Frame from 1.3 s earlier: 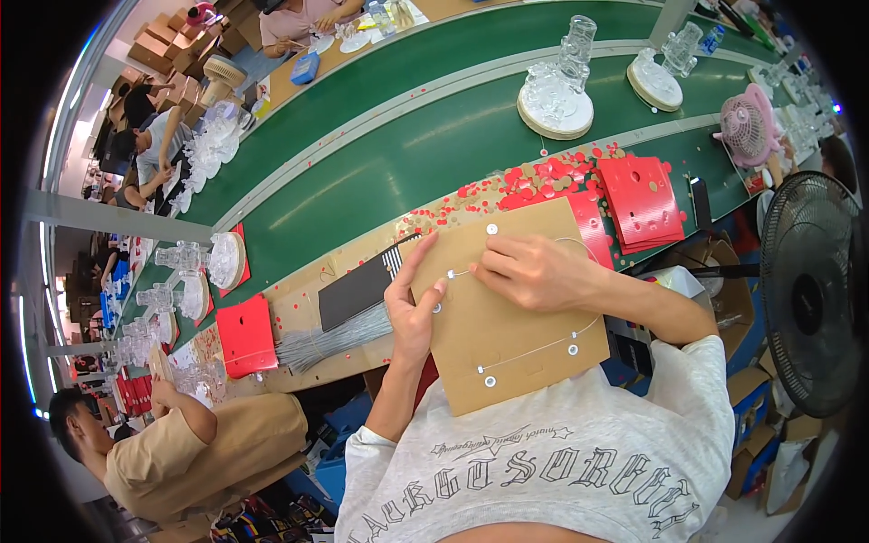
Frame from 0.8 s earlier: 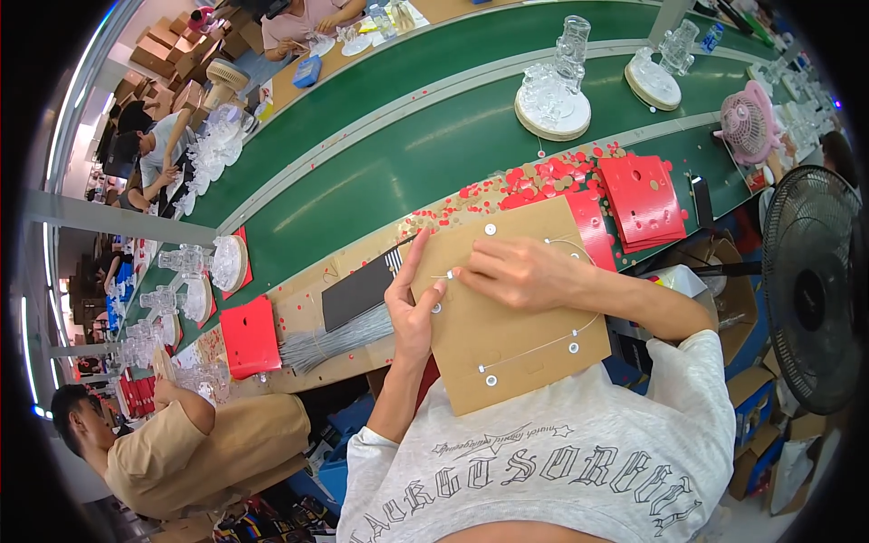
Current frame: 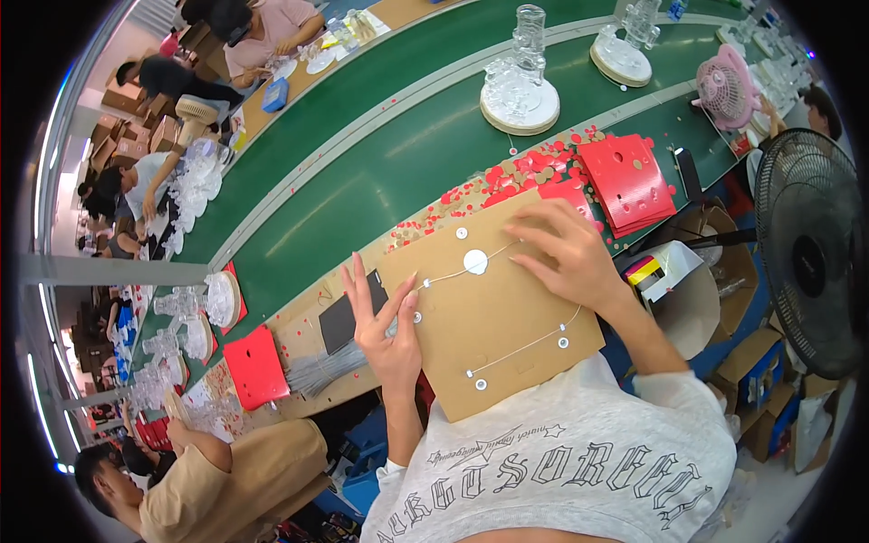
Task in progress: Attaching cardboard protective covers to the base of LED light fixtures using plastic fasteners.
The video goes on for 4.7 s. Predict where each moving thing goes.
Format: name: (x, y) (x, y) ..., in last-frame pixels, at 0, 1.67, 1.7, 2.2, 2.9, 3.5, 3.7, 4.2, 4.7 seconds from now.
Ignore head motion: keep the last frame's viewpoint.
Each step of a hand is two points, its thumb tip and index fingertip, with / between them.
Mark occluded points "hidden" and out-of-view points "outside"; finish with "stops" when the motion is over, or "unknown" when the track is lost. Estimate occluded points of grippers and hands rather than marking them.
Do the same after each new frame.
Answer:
red and brown cardboard cover: (492, 307) (485, 280) (485, 278) (495, 296) (452, 298) (473, 327) (488, 325) (484, 321) (477, 315)
thin silver tie wire: (519, 352) (514, 327) (513, 328) (521, 331) (471, 357) (490, 388) (519, 384) (516, 381) (514, 376)
left hand: (410, 295)/(411, 273) (392, 275)/(396, 277) (395, 274)/(398, 276) (411, 328)/(397, 300) (399, 287)/(384, 260) (409, 294)/(407, 289) (425, 305)/(422, 301) (432, 293)/(432, 284) (431, 282)/(429, 279)
right hand: (522, 261)/(516, 236) (552, 300)/(547, 262) (554, 300)/(548, 262) (487, 260)/(464, 211) (470, 258)/(486, 213) (467, 262)/(453, 254) (471, 262)/(461, 253) (477, 271)/(460, 267) (474, 268)/(458, 264)

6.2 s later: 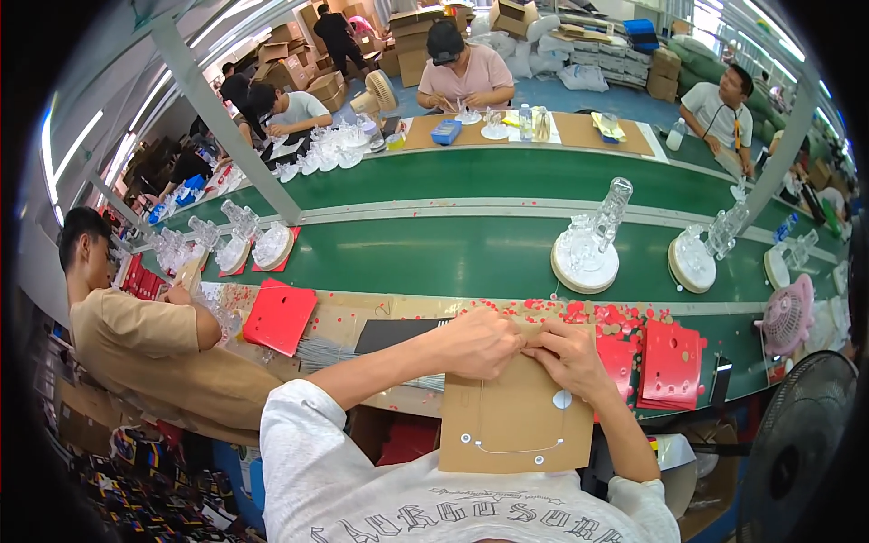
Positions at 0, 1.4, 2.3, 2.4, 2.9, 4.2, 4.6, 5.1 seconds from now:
left hand: (502, 353)/(503, 348) (503, 351)/(526, 336) (495, 353)/(514, 334) (492, 352)/(508, 331) (497, 352)/(502, 341) (510, 354)/(515, 345) (512, 353)/(515, 345) (512, 353)/(517, 336)

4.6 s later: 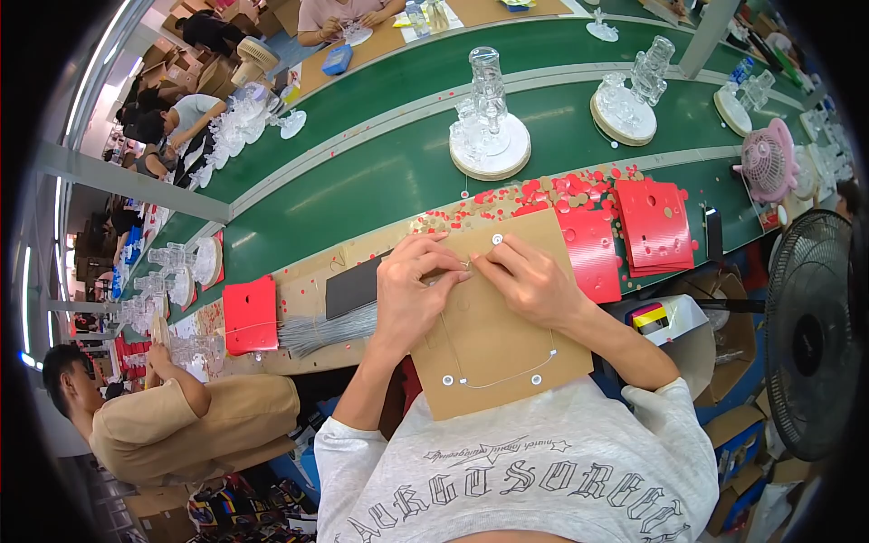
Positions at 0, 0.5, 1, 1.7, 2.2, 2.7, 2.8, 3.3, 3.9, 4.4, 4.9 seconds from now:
red and brown cardboard cover: (494, 316) (493, 315) (495, 314) (500, 311) (502, 308) (503, 309) (504, 309) stops
thin silver tie wire: (511, 377) (511, 375) (512, 375) (516, 372) (519, 370) stops
left hand: (460, 274)/(458, 265) (460, 274)/(457, 254) (452, 270)/(459, 256) (457, 266)/(464, 252) (459, 263)/(468, 250) (461, 264)/(470, 250) (461, 263)/(471, 250) (464, 264)/(476, 250) (466, 263)/(476, 247) (466, 264)/(479, 248) (468, 271)/(483, 253)
right hand: (493, 277)/(484, 256) (492, 278)/(482, 258) (492, 279)/(481, 262) (476, 269)/(490, 260) (482, 270)/(490, 258) (487, 269)/(489, 260) (488, 270)/(490, 260) (490, 267)/(497, 257) (491, 262)/(495, 253) (495, 260)/(498, 252) (500, 269)/(501, 259)

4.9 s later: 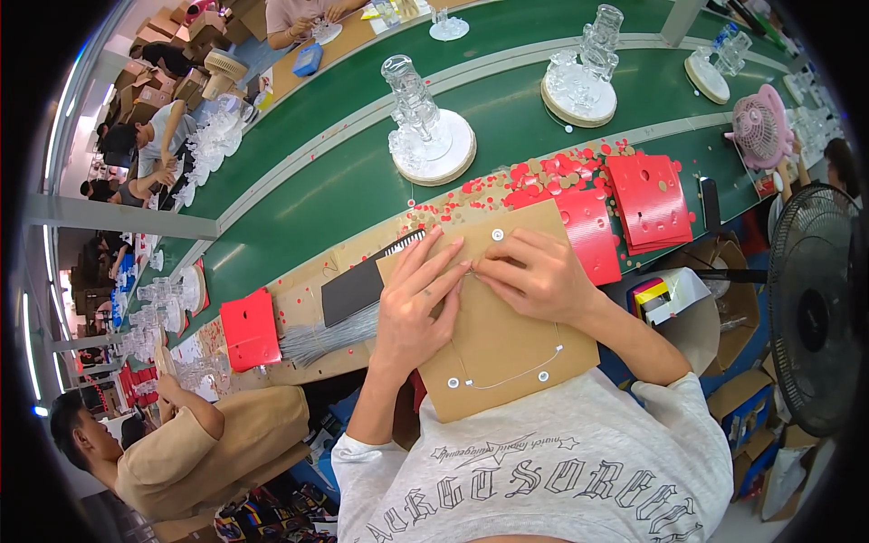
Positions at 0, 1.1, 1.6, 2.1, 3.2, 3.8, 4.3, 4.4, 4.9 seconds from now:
red and brown cardboard cover: (498, 312) (495, 307) (500, 307) (514, 307) (523, 296) (528, 288) (530, 265) (526, 270) (555, 211)
thin silver tie wire: (517, 375) (518, 369) (524, 366) (533, 361) (543, 355) (546, 343) (548, 326) (551, 320) (583, 291)
clear LED fixture with round white base: (428, 130) (428, 130) (428, 130) (428, 130) (428, 130) (428, 130) (428, 130) (428, 130) (367, 138)
left hand: (452, 281)/(467, 262) (453, 302)/(469, 269) (450, 285)/(451, 248) (462, 278)/(454, 242) (466, 271)/(465, 236) (472, 265)/(462, 230) (474, 244)/(475, 212) (481, 236)/(481, 202) (392, 111)/(352, 109)
right hand: (487, 275)/(486, 266) (486, 275)/(478, 260) (474, 258)/(466, 238) (485, 249)/(479, 236) (510, 246)/(503, 235) (510, 245)/(504, 234) (559, 224)/(551, 198) (556, 231)/(548, 206) (600, 242)/(601, 211)

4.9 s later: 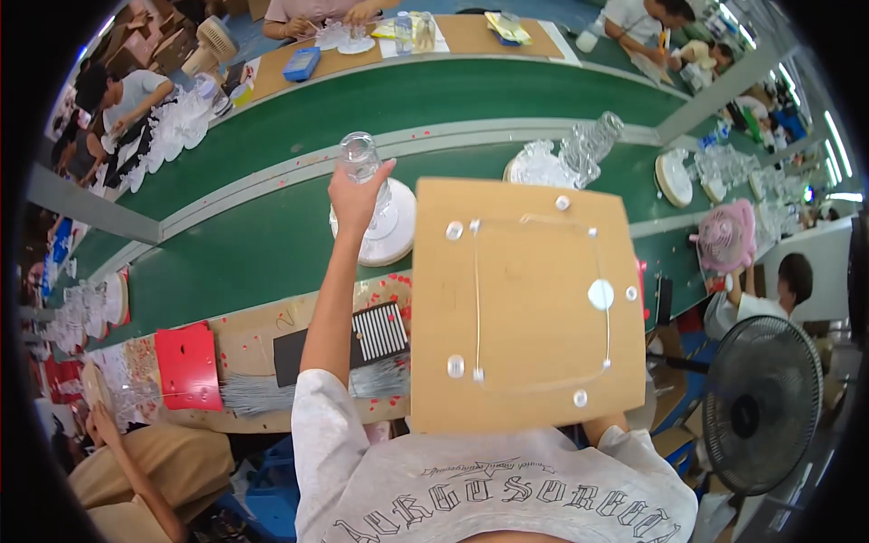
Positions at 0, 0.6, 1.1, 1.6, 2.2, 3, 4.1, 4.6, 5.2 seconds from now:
red and brown cardboard cover: (528, 305) (435, 204) (437, 239) stops
clear LED fixture with round white base: hidden (452, 174) (446, 225) stops
clear LED fixture with round white base: (369, 204) (224, 329) (418, 373) (544, 373) (482, 372) (478, 372) (467, 369) (484, 379) (470, 319)
red and brown cardboard cover: (622, 302) (622, 302) (622, 302) (622, 302) (622, 302) (622, 302) (623, 290) (696, 261) (514, 399)
left hand: (391, 164)/(345, 145) (194, 396)/(147, 357) (290, 417)/(300, 372) (459, 355)/(487, 345) (485, 421)/(486, 385) (436, 428)/(416, 433) (425, 442)/(431, 455) (435, 443)/(427, 464) (409, 440)/(424, 423)
right hand: (568, 344)/(573, 312) (438, 173)/(439, 168) (516, 284)/(488, 258) (588, 354)/(598, 331) (549, 344)/(558, 332) (473, 455)/(477, 450) (588, 305)/(611, 294) (730, 298)/(722, 275) (567, 367)/(571, 324)

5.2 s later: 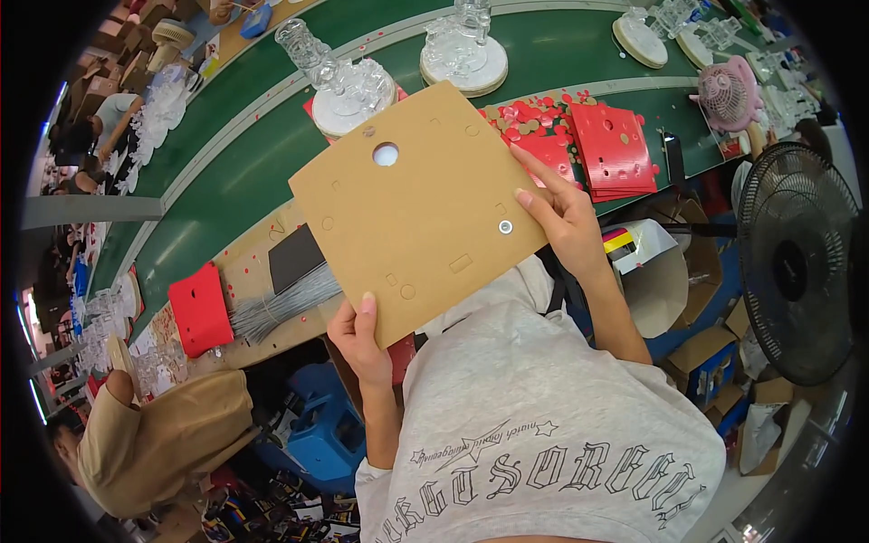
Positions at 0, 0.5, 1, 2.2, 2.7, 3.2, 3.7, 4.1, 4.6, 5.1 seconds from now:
clear LED fixture with round white base: (386, 155) (413, 144) (413, 169) hidden hidden hidden hidden hidden hidden hidden
red and brown cardboard cover: (421, 210) (444, 199) (453, 206) (426, 208) (440, 213) (442, 204) (444, 218) (443, 237) (412, 223) (425, 208)
left hand: (355, 300)/(376, 285) (367, 247)/(314, 191) (376, 234)/(338, 184) (421, 310)/(371, 215) (412, 265)/(383, 204) (414, 265)/(376, 197) (431, 264)/(352, 194) (430, 258)/(358, 185) (484, 242)/(455, 197) (519, 237)/(471, 185)
right hand: (519, 195)/(514, 148) (536, 219)/(531, 168) (504, 203)/(494, 148) (512, 244)/(498, 208) (516, 263)/(500, 239) (511, 270)/(483, 224) (513, 246)/(509, 230) (476, 180)/(458, 151) (486, 234)/(473, 215) (416, 233)/(404, 218)

